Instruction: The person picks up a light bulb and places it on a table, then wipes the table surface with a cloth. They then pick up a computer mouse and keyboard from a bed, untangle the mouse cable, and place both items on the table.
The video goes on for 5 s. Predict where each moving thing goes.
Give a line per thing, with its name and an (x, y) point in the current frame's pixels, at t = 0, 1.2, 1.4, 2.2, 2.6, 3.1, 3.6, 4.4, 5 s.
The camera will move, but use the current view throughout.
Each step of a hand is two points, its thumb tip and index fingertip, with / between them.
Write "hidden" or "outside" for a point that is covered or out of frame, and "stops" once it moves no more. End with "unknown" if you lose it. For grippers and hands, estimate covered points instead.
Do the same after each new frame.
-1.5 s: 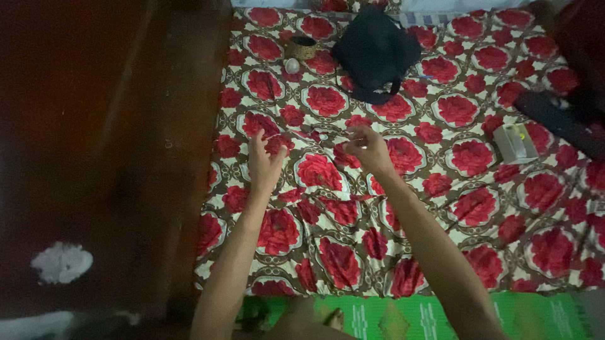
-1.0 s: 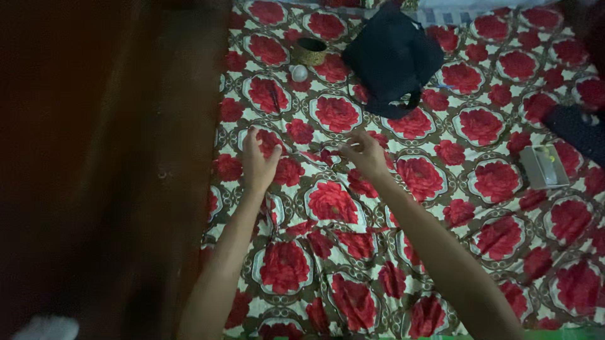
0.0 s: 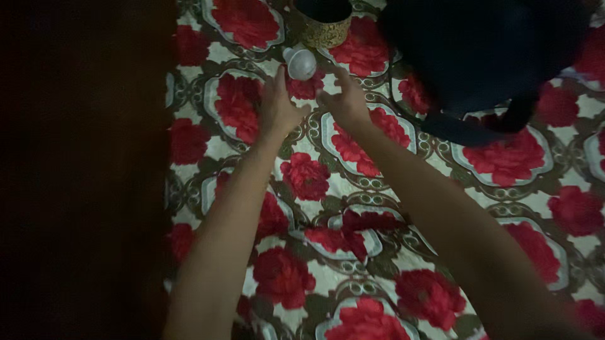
white LED light bulb: (300, 63) (349, 146) (594, 301) hidden hidden hidden hidden hidden hidden
left hand: (308, 108)/(280, 67) (365, 168)/(339, 124) (587, 337)/(552, 241) unknown
right hand: (321, 95)/(330, 70) (362, 160)/(355, 134) (596, 283)/(535, 218) unknown

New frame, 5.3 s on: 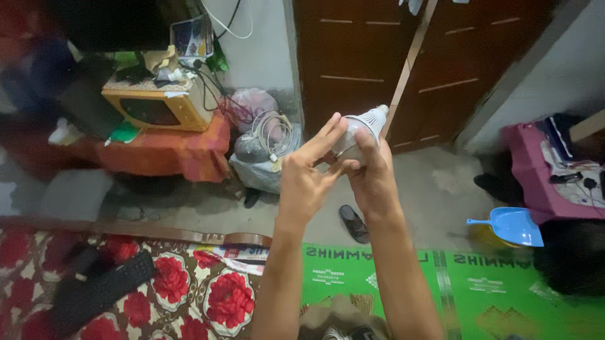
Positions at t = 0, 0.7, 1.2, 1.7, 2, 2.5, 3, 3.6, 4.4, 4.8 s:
white LED light bulb: (358, 133) (351, 112) (350, 111) (346, 116) (340, 130) (326, 135) (330, 144) (329, 152) (266, 43) (241, 16)
left hand: (352, 166)/(343, 120) (359, 145)/(337, 92) (354, 147)/(326, 94) (336, 141)/(324, 108) (305, 133)/(329, 144) (313, 153)/(301, 118) (319, 149)/(312, 122) (307, 152)/(305, 148) (252, 53)/(251, 46) (237, 31)/(227, 19)
right hand: (367, 130)/(350, 123) (381, 103)/(357, 98) (384, 104)/(367, 93) (371, 114)/(372, 91) (360, 127)/(362, 96) (348, 137)/(352, 121) (325, 157)/(333, 118) (317, 178)/(321, 131) (273, 49)/(257, 52) (245, 44)/(233, 3)

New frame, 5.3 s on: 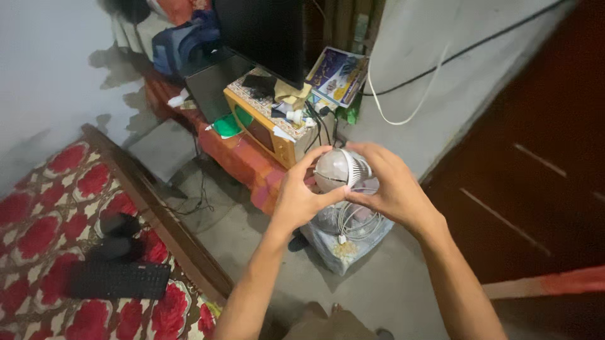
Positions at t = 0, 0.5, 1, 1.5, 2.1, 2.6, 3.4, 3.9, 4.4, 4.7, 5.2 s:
white LED light bulb: (341, 171) (292, 84) (237, 77) (248, 86) (240, 68) (242, 65) (229, 48) stops
pale yellow cloth: (292, 94) (292, 94) (292, 94) (292, 94) (292, 94) (292, 94) (292, 97) (301, 108) (285, 107) (269, 101) (264, 98)
left hand: (345, 189)/(332, 149) (311, 146)/(298, 120) (259, 113)/(253, 104) (265, 115)/(264, 111) (250, 108)/(253, 99) (252, 109)/(253, 97) (288, 119)/(286, 93) (294, 117)/(297, 99) (273, 111)/(279, 101) (263, 109)/(266, 98) (260, 107)/(260, 97)
right hand: (345, 196)/(346, 149) (324, 140)/(322, 119) (271, 118)/(276, 108) (272, 121)/(277, 120) (273, 118)/(278, 114) (277, 110)/(280, 103) (330, 102)/(337, 97) (316, 112)/(316, 110) (303, 116)/(308, 109) (288, 131)/(293, 117) (295, 119)/(301, 110)

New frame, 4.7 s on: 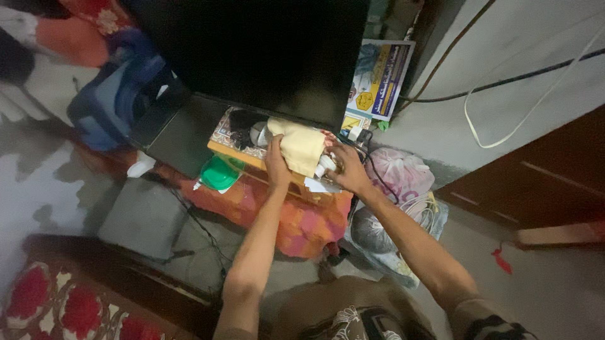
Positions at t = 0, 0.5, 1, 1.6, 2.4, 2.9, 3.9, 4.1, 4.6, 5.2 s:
pale yellow cloth: (300, 146) (294, 146) (318, 161) (350, 159) (320, 137) (358, 123) (366, 171) (368, 200) (329, 217) (333, 224)
white and blue cloth: hidden hidden hidden (316, 170) (297, 180) (274, 188) (290, 214) (291, 214) (294, 207) (290, 200)
left hand: (282, 149)/(282, 134) (281, 151)/(276, 137) (297, 155)/(301, 143) (282, 145)/(309, 141) (283, 170)/(283, 142) (266, 179)/(270, 172) (293, 206)/(294, 202) (300, 209)/(294, 202) (297, 209)/(299, 208) (291, 210)/(295, 215)
right hand: (330, 170)/(330, 149) (335, 152)/(337, 137) (322, 149)/(312, 141) (360, 155)/(340, 147) (352, 138)/(344, 129) (372, 106)/(364, 96) (383, 158)/(376, 155) (383, 187)/(376, 176) (344, 218)/(339, 212) (358, 232)/(350, 231)

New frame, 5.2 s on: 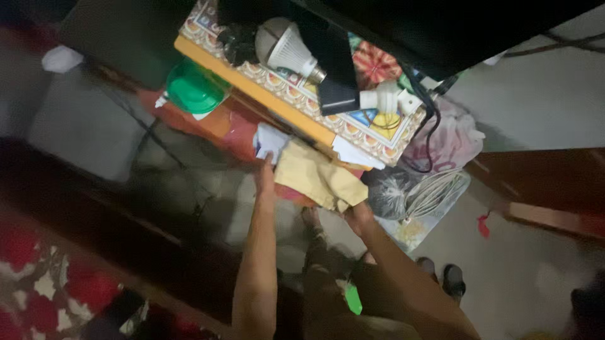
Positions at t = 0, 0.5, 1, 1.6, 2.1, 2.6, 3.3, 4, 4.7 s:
pale yellow cloth: (319, 177) (326, 183) (318, 190) (288, 250) stops
white and blue cloth: (270, 143) (216, 169) stops
left hand: (269, 153)/(274, 158) (304, 188)/(299, 162) (298, 229)/(279, 209) outside outside outside outside outside outside
right hand: (348, 191)/(338, 188) (350, 206)/(357, 194) (349, 225)/(355, 204) (291, 272)/(282, 230) outside outside outside outside outside

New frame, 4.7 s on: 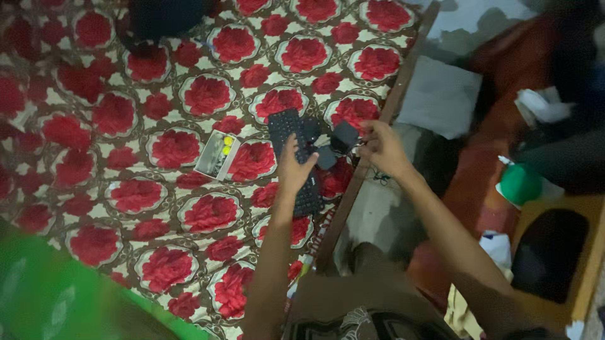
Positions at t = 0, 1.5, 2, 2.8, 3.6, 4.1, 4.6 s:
black computer mouse: (310, 129) (310, 129) (310, 129) (324, 119) (313, 131) (325, 141) (330, 139)
small black speaker: (324, 157) (329, 128) (331, 123) (326, 101) stops
small black speaker: (345, 135) (336, 139) hidden hidden (329, 148) hidden hidden
left hand: (316, 157)/(292, 136) (340, 154)/(313, 138) (327, 143)/(312, 137) (325, 133)/(313, 119) (312, 145)/(304, 138) (325, 156)/(318, 147) (333, 151)/(324, 141)
right hand: (360, 150)/(364, 124) (339, 155)/(314, 138) (345, 158)/(324, 139) (349, 154)/(326, 136) (342, 155)/(326, 123) (340, 155)/(324, 123) (346, 156)/(324, 131)

